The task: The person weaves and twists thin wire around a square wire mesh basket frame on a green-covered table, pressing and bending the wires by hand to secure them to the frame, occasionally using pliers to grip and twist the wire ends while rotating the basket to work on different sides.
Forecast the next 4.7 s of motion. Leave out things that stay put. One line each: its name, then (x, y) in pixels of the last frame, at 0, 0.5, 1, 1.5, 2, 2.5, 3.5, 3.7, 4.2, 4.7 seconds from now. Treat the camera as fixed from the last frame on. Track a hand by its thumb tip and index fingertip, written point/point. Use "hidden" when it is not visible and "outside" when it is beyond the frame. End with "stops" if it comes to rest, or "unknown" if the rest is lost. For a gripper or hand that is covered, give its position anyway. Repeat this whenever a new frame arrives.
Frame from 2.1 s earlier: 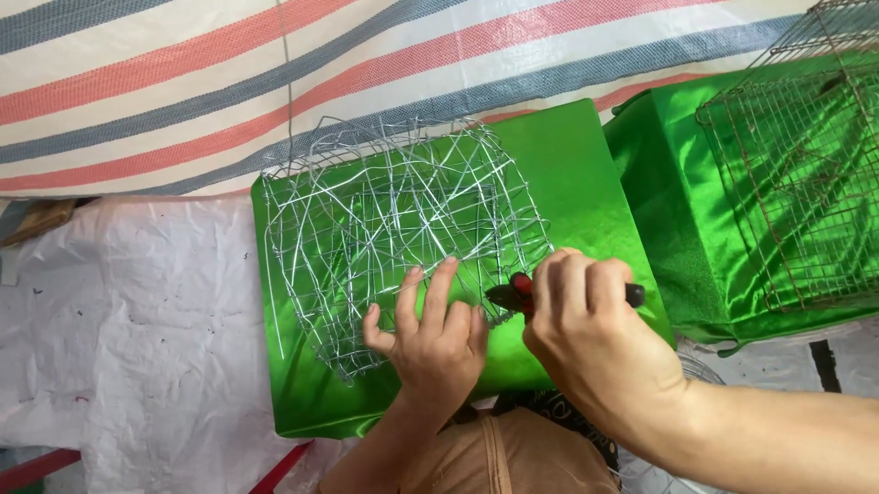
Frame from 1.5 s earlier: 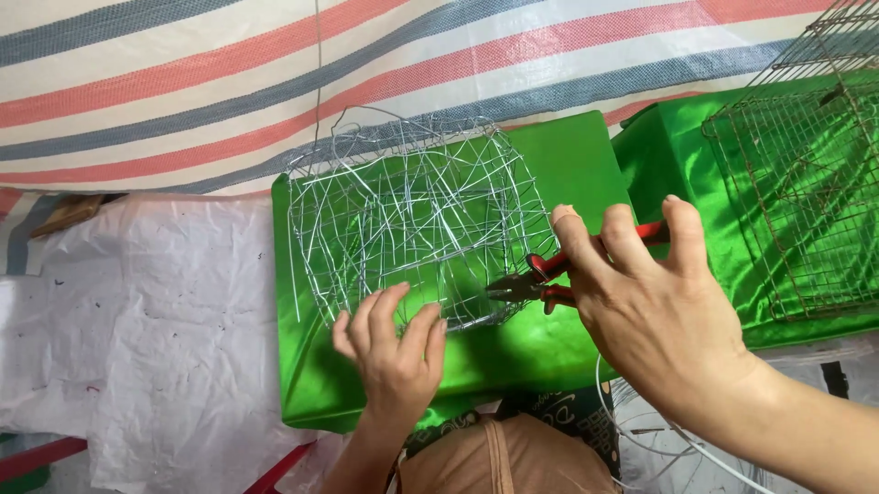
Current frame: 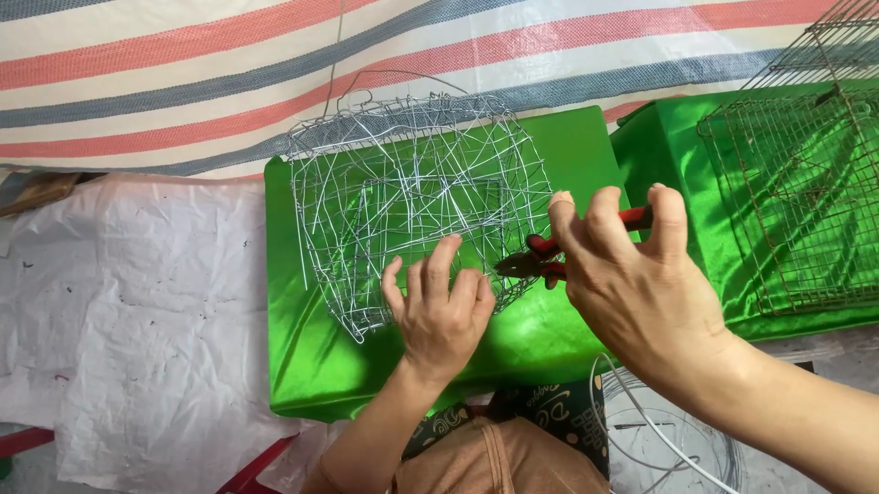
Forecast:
silver wire mesh basket: (416, 215) (421, 209) (434, 200) (429, 199) (422, 199) (428, 194) (408, 187) (404, 191) (377, 182) (398, 181)
red and black handled pliers: (563, 252) (555, 257) (635, 259) (575, 277) stops
left hand: (480, 268)/(470, 276) (476, 266)/(471, 273) (439, 287)/(415, 275) (393, 335)/(315, 292) (412, 312)/(316, 261) (418, 309)/(413, 304) (458, 296)/(414, 283) (455, 293)/(406, 280) (410, 256)/(369, 269) (419, 281)/(389, 270)
right hand: (602, 260)/(611, 237) (586, 250)/(606, 237) (629, 274)/(634, 259) (568, 301)/(577, 276) (521, 263)/(542, 224) (512, 274)/(561, 217) (464, 285)/(497, 260) (457, 285)/(491, 265) (416, 267)/(465, 261) (458, 274)/(476, 245)

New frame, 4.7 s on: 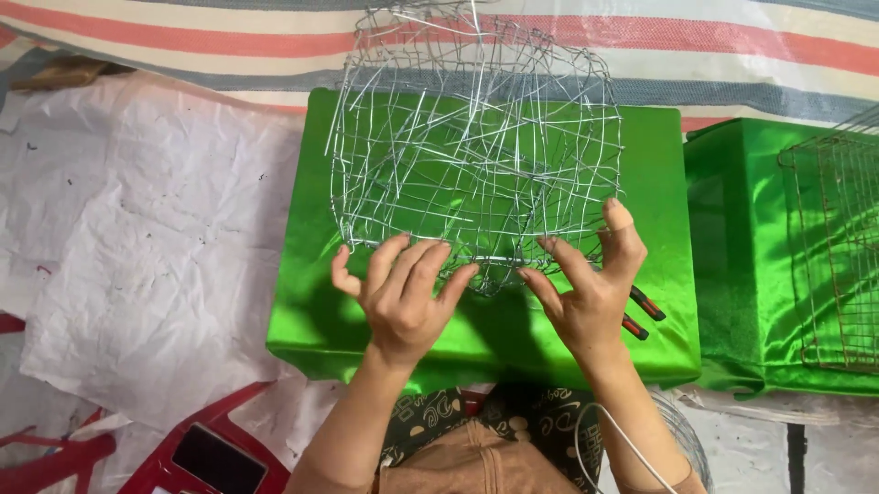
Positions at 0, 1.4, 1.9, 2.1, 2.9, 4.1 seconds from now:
silver wire mesh basket: (477, 151) (512, 180) (490, 156) (499, 162) (496, 154) (490, 156)
left hand: (479, 263)/(447, 245) (423, 279)/(358, 214) (374, 185)/(319, 129) (388, 229)/(309, 196) (511, 304)/(495, 277) (466, 294)/(472, 283)
right hand: (517, 264)/(545, 238) (655, 282)/(643, 233) (578, 292)/(565, 255) (577, 289)/(581, 258) (561, 296)/(566, 279) (560, 298)/(564, 280)

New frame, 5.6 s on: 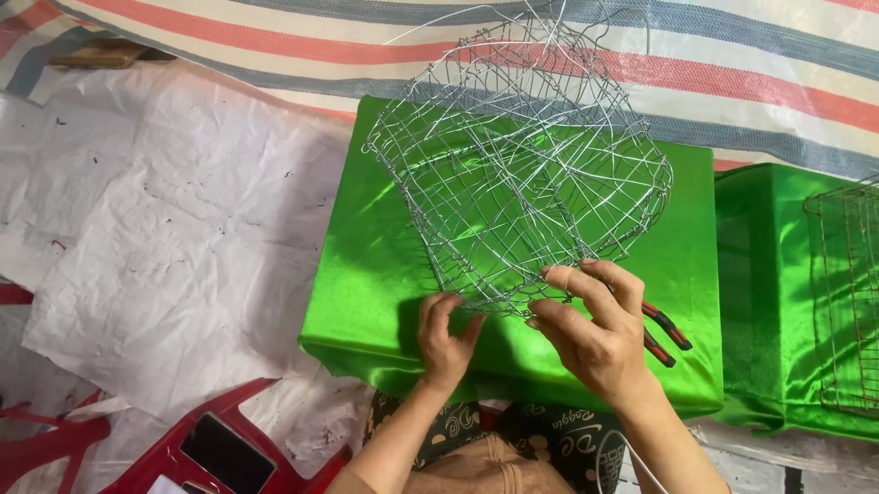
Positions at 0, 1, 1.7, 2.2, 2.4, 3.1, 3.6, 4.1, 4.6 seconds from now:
silver wire mesh basket: (522, 167) (523, 170) (523, 174) (530, 167) (534, 160) (526, 191) (591, 206) (573, 223) (583, 223)
left hand: (486, 310)/(466, 297) (510, 305)/(493, 303) (510, 309)/(494, 297) (543, 286)/(535, 257) (541, 282)/(534, 254) (434, 208)/(391, 152) (502, 347)/(488, 296) (443, 274)/(441, 232) (445, 291)/(442, 224)
right hand: (529, 308)/(531, 306) (527, 303)/(516, 282) (601, 266)/(599, 243) (585, 271)/(568, 230) (569, 249)/(574, 228) (593, 293)/(641, 250) (717, 264)/(743, 203) (685, 269)/(705, 223) (699, 292)/(729, 231)

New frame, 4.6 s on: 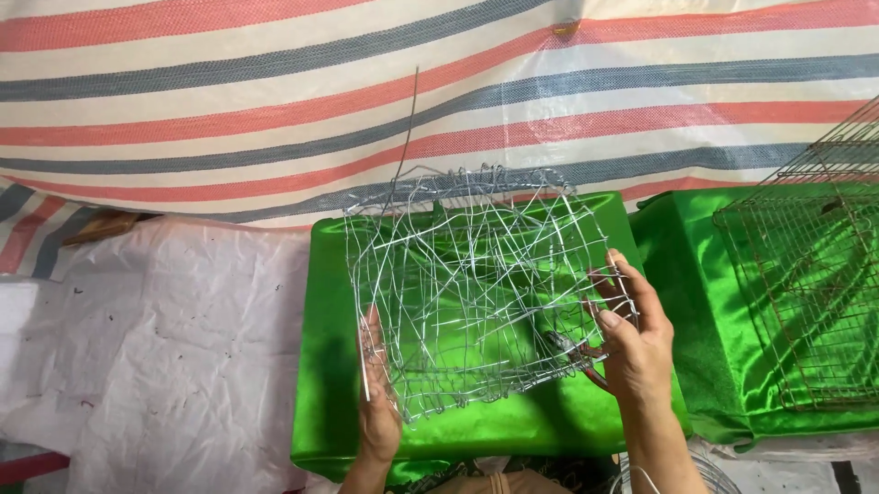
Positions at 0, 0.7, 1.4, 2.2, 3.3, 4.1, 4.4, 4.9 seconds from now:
left hand: (371, 381)/(363, 320) (384, 382)/(370, 320) (391, 381)/(358, 321) (429, 406)/(406, 364) (432, 392)/(411, 360) (439, 381)/(410, 362) (433, 375)/(409, 357) (439, 383)/(408, 361)
right hand: (603, 323)/(619, 261) (607, 327)/(623, 272) (551, 350)/(567, 323) (474, 373)/(476, 356) (475, 359)/(473, 336) (478, 369)/(475, 341) (567, 373)/(573, 357) (597, 372)/(615, 366)

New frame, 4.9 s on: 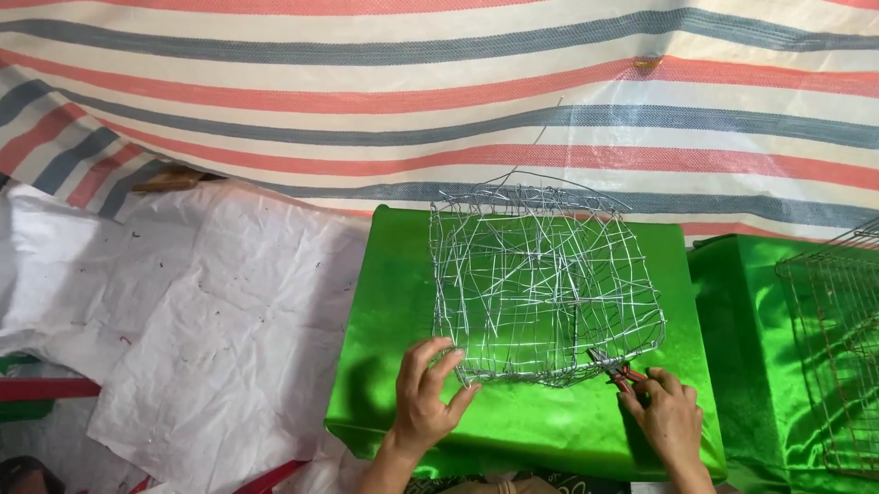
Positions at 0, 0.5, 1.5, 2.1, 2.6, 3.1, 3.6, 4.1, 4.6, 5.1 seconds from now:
silver wire mesh basket: (544, 285) (536, 279) (543, 262) (548, 260) (551, 261) (549, 263) (545, 261) stops
red and black handled pliers: (626, 380) (674, 429) (531, 434) (534, 425) (530, 427) (592, 425) (542, 434) (526, 424) (513, 423) (514, 421)
left hand: (480, 378)/(458, 351) (479, 385)/(448, 356) (501, 376)/(495, 343) (501, 367)/(501, 339) (486, 385)/(472, 343) (498, 380)/(493, 356) (510, 371)/(511, 339) (507, 359)/(503, 333) (512, 361)/(496, 328) (511, 344)/(496, 333)
right hand: (622, 397)/(641, 394) (685, 431)/(660, 401) outside/(532, 484) (555, 484)/(530, 476) (539, 480)/(535, 493) (604, 486)/(596, 486) (562, 487)/(545, 486) (530, 461)/(510, 456) (509, 461)/(497, 444) (521, 472)/(510, 455)

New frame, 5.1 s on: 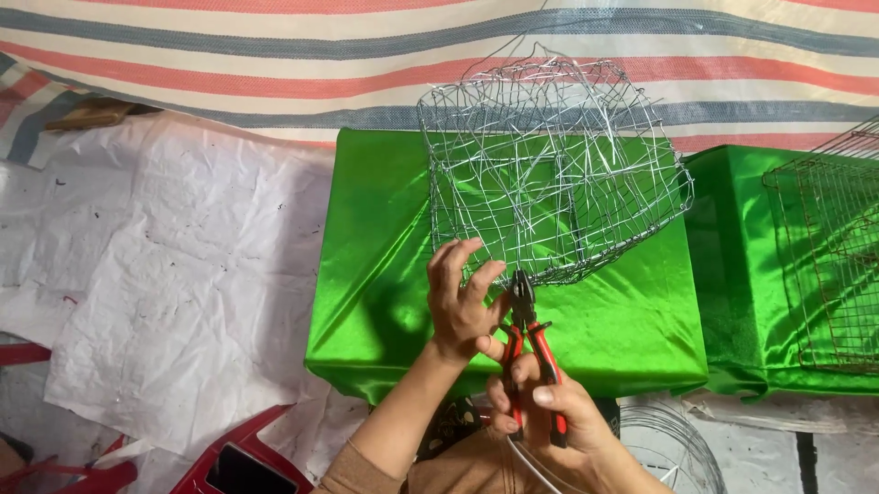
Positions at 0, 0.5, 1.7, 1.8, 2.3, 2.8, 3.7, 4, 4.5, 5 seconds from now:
silver wire mesh basket: (552, 172) (547, 174) (553, 182) (553, 182) (560, 175) (557, 174) (544, 175) (520, 183) (505, 221) (508, 217)
red and black handled pliers: (527, 347) (604, 313) (632, 302) stops
left hand: (513, 275)/(500, 263) (523, 278)/(496, 256) (492, 314)/(450, 275) (499, 307)/(458, 270) (520, 301)/(495, 264) (526, 313)/(495, 265) (431, 216)/(420, 186) (379, 245)/(380, 202) (384, 274)/(365, 225) (465, 312)/(442, 278)
right hand: (536, 397)/(522, 382) (625, 376)/(592, 354) (608, 312)/(622, 286) (608, 305)/(625, 278) (510, 282)/(517, 255) (501, 293)/(515, 258) (701, 189)/(650, 163) (696, 225)/(639, 182) (662, 264)/(642, 227) (614, 285)/(617, 257)

